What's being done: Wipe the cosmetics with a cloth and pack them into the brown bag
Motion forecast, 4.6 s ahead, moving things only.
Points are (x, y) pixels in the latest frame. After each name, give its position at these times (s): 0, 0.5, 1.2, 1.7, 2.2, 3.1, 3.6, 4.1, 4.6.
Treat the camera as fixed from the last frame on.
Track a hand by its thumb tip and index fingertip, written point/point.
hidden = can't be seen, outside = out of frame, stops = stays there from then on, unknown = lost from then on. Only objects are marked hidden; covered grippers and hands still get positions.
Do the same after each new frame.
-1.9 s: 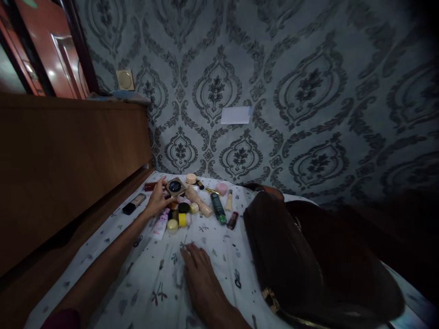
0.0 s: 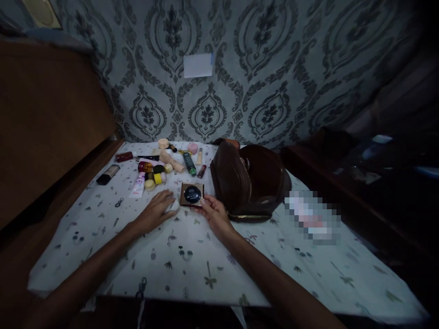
square gold compact with round black center: (192, 195) (189, 198) (183, 204) (181, 209) (180, 209) (184, 212) (183, 211) (189, 205) (182, 210)
left hand: (176, 212)/(176, 199) (173, 190)/(175, 187) (167, 187)/(171, 189) (178, 197)/(183, 196) (178, 196)/(179, 202) (187, 203)/(194, 201) (191, 218)/(195, 203) (191, 219)/(199, 218) (177, 213)/(188, 204)
right hand: (201, 199)/(200, 197) (197, 201)/(194, 199) (192, 205)/(186, 203) (188, 211)/(183, 203) (187, 215)/(183, 207) (185, 216)/(183, 211) (186, 223)/(185, 211) (190, 215)/(188, 198) (187, 211)/(184, 203)

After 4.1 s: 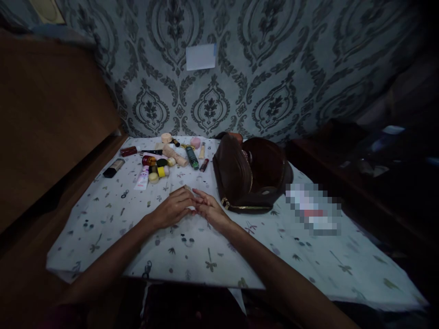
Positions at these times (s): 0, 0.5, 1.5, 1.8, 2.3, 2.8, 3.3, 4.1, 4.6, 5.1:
square gold compact with round black center: (191, 196) (184, 201) (183, 199) (180, 198) (180, 198) (186, 199) (191, 194) (201, 188) (207, 192) (198, 200)
white wiping cloth: hidden hidden (178, 199) (182, 204) (166, 203) (173, 201) (180, 205) (196, 202) (196, 202) (193, 196)
left hand: (194, 208)/(201, 207) (179, 203)/(190, 194) (176, 214)/(187, 198) (177, 221)/(194, 210) (164, 207)/(169, 193) (180, 204)/(179, 188) (187, 200)/(178, 178) (190, 208)/(204, 198) (192, 212)/(205, 200) (195, 199)/(200, 181)
right hand: (193, 205)/(191, 189) (189, 201)/(186, 194) (192, 200)/(187, 195) (190, 200)/(187, 196) (188, 205)/(188, 193) (194, 200)/(190, 192) (194, 201)/(196, 190) (203, 191)/(199, 191) (212, 183)/(202, 188) (199, 194)/(195, 196)

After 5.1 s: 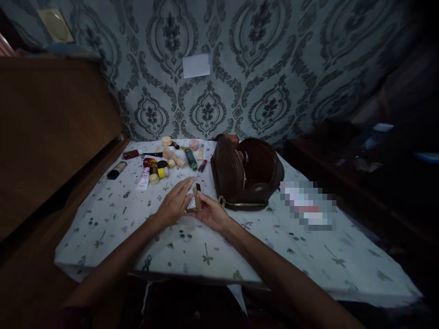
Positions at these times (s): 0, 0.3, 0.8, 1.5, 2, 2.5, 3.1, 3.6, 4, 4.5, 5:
square gold compact with round black center: (194, 196) (193, 194) (192, 191) (191, 197) (193, 189) (191, 189) (184, 192) (187, 191) (191, 187) (235, 163) (273, 147)
white wiping cloth: (190, 193) (178, 203) (177, 207) (184, 201) (181, 195) (183, 209) (188, 219) (175, 217) (175, 210) (166, 202) (166, 202)
left hand: (191, 196)/(196, 179) (191, 203)/(187, 180) (186, 199)/(185, 189) (188, 196)/(196, 188) (184, 193)/(187, 179) (182, 188)/(185, 184) (184, 187)/(189, 189) (185, 188)/(188, 193) (184, 184)/(182, 198) (202, 181)/(202, 170) (237, 194)/(250, 181)
right hand: (196, 192)/(192, 193) (200, 186)/(195, 186) (198, 191)/(196, 187) (185, 206)/(188, 203) (196, 193)/(196, 186) (192, 196)/(200, 192) (194, 203)/(188, 198) (198, 191)/(196, 183) (200, 191)/(197, 186) (248, 170)/(244, 159) (285, 149)/(284, 132)

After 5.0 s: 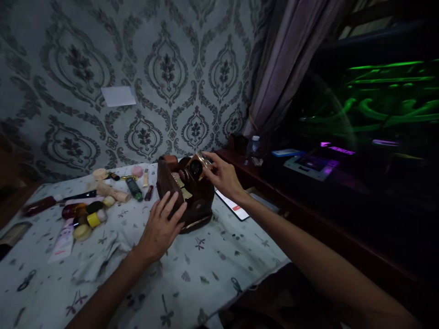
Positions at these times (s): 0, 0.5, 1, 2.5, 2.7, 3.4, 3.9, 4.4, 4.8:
square gold compact with round black center: (197, 167) (187, 168) (185, 172) hidden hidden hidden hidden hidden hidden
right hand: (205, 168)/(201, 154) (194, 170)/(187, 164) (189, 173)/(185, 168) (184, 180)/(187, 178) (185, 180)/(188, 181) (189, 180)/(188, 176) (185, 183)/(180, 178) (181, 200)/(174, 198) (183, 201)/(176, 199)

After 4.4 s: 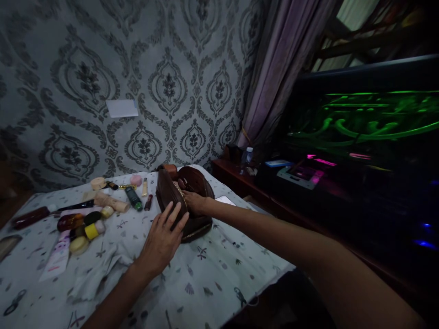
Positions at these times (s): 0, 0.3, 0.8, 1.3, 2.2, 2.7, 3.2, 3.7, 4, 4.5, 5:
white wiping cloth: (99, 277) (99, 277) (99, 277) (99, 277) (99, 277) (99, 277) (99, 277) (99, 277) (99, 277) (107, 262) (102, 268)
left hand: (177, 229)/(189, 213) (176, 229)/(188, 214) (177, 229)/(188, 214) (177, 229)/(188, 214) (177, 230)/(188, 214) (177, 229)/(189, 213) (176, 229)/(190, 214) (152, 247)/(162, 231) (134, 258)/(136, 243) (131, 259)/(133, 242) (131, 259)/(132, 242)
right hand: (182, 209)/(175, 207) (183, 210)/(176, 209) (182, 208)/(171, 207) (188, 203)/(183, 187) unknown

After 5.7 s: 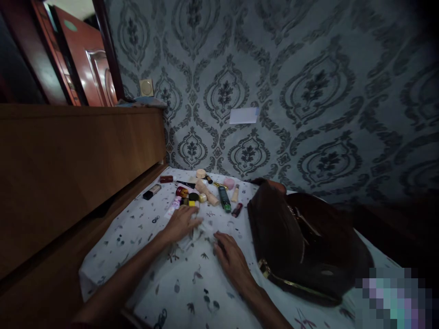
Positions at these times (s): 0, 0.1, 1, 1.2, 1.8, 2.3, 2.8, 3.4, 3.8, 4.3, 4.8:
white wiping cloth: (193, 238) (193, 238) (193, 238) (193, 238) (193, 238) (193, 238) (193, 238) (200, 240) (200, 230) (201, 240) (225, 265)
flat dark red bottle with white cap: (166, 179) (166, 179) (169, 179) (170, 178) (172, 177) (184, 194) (207, 223) (219, 232) (221, 239) (224, 241) (232, 249)
left hand: (199, 218)/(198, 211) (183, 198)/(185, 197) unknown
right hand: (217, 245)/(212, 236) (217, 245)/(212, 237) (216, 249)/(215, 239) (217, 250)/(215, 239) (217, 248)/(214, 240) (222, 239)/(220, 237) (226, 237)/(231, 226) (235, 236)/(232, 236) (237, 243)/(235, 244) (239, 244)/(237, 246) (235, 249)/(233, 249)

